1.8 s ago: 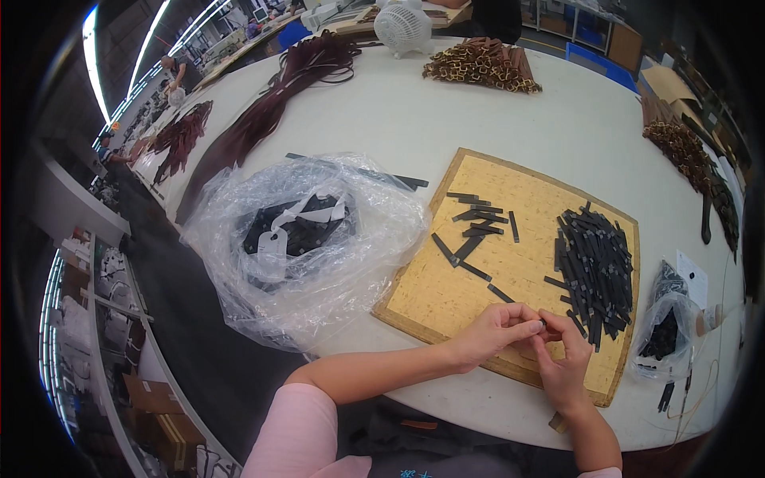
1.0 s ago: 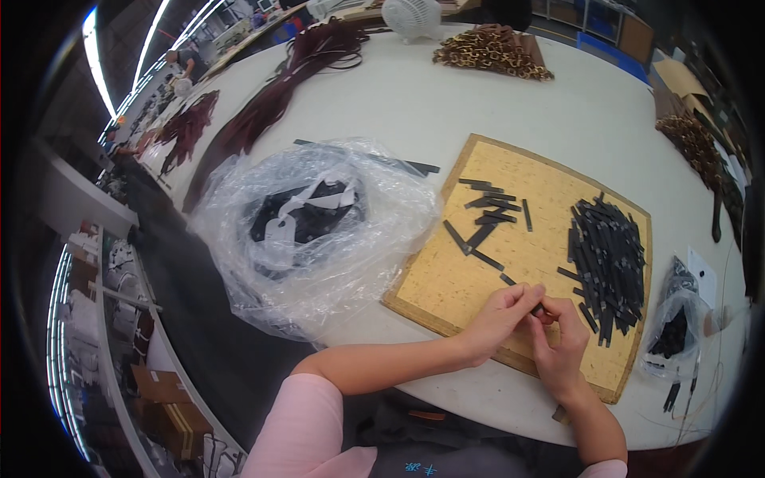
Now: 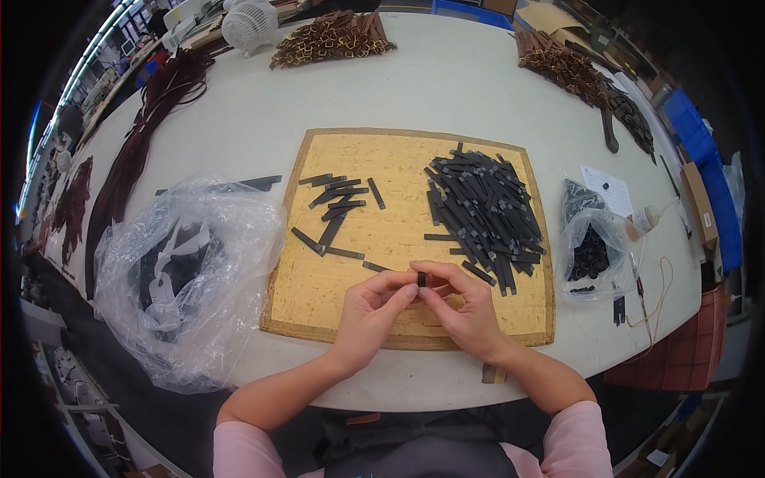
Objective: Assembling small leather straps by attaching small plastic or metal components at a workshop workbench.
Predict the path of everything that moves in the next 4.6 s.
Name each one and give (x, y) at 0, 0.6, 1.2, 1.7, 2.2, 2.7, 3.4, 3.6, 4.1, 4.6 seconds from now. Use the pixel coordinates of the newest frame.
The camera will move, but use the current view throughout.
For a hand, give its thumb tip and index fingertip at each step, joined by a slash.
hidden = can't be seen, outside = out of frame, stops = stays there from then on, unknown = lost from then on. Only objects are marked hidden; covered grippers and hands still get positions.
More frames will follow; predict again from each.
left hand: (412, 288)/(421, 277) (413, 292)/(419, 284) (413, 288)/(417, 285) (410, 289)/(409, 288) (408, 288)/(412, 287) (417, 277)/(419, 279) (404, 277)/(422, 282) (406, 279)/(421, 282) (405, 284)/(410, 285) (409, 283)/(414, 281)
right hand: (423, 291)/(416, 263) (424, 298)/(417, 272) (422, 296)/(416, 271) (418, 299)/(410, 275) (416, 296)/(410, 271) (424, 287)/(417, 263) (421, 294)/(425, 266) (423, 294)/(425, 271) (424, 292)/(424, 283) (428, 286)/(427, 275)

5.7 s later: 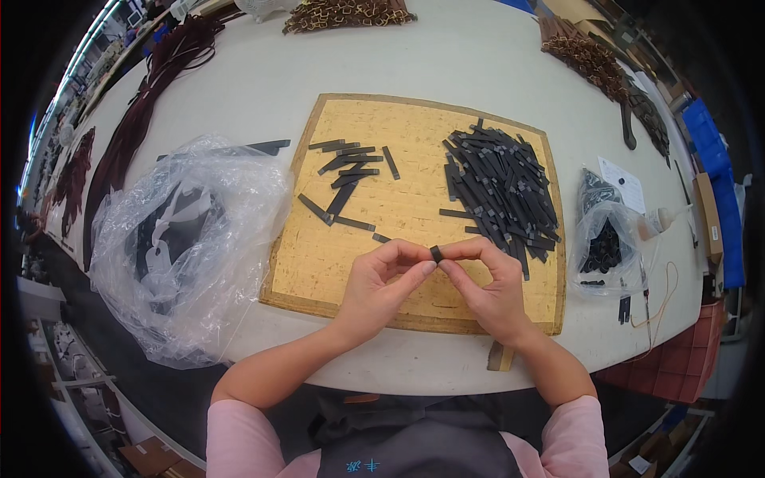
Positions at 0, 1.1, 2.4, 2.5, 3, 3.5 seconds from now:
right hand: (447, 266)/(446, 253) (440, 271)/(444, 267) (443, 271)/(448, 267) (443, 272)/(447, 269) (440, 274)/(446, 271) (437, 270)/(443, 264)

